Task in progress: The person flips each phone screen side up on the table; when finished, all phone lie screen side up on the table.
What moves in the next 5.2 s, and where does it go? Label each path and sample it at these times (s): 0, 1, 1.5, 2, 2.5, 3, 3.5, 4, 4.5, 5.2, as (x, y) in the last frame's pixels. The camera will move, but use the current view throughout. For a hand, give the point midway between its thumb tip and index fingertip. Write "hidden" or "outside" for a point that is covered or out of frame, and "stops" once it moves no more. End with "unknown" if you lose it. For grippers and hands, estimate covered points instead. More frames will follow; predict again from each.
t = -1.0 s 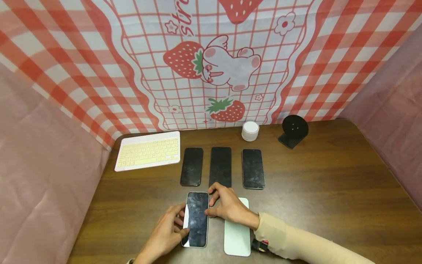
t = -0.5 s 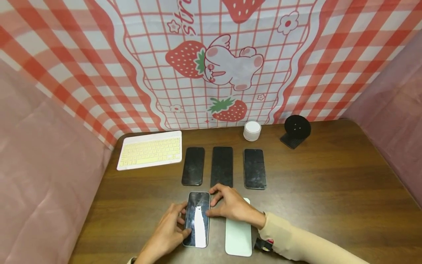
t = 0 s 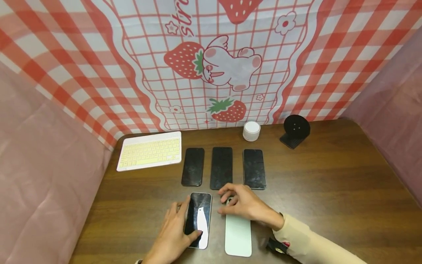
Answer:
left hand: (197, 213) (239, 226) (247, 234) (249, 234) (249, 231) (248, 230) (248, 230) (248, 228) (245, 219) (242, 213)
right hand: (218, 202) (242, 200) (243, 197) (244, 201) (244, 202) (245, 199) (245, 198) (244, 199) (242, 197) (239, 203)

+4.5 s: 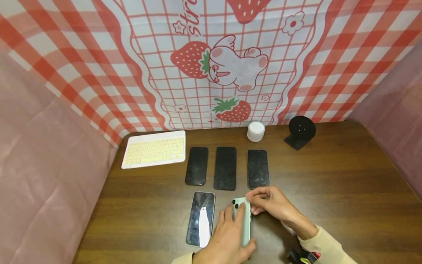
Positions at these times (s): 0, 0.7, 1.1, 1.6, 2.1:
left hand: (249, 219) (246, 214) (244, 214) (237, 210) (234, 211)

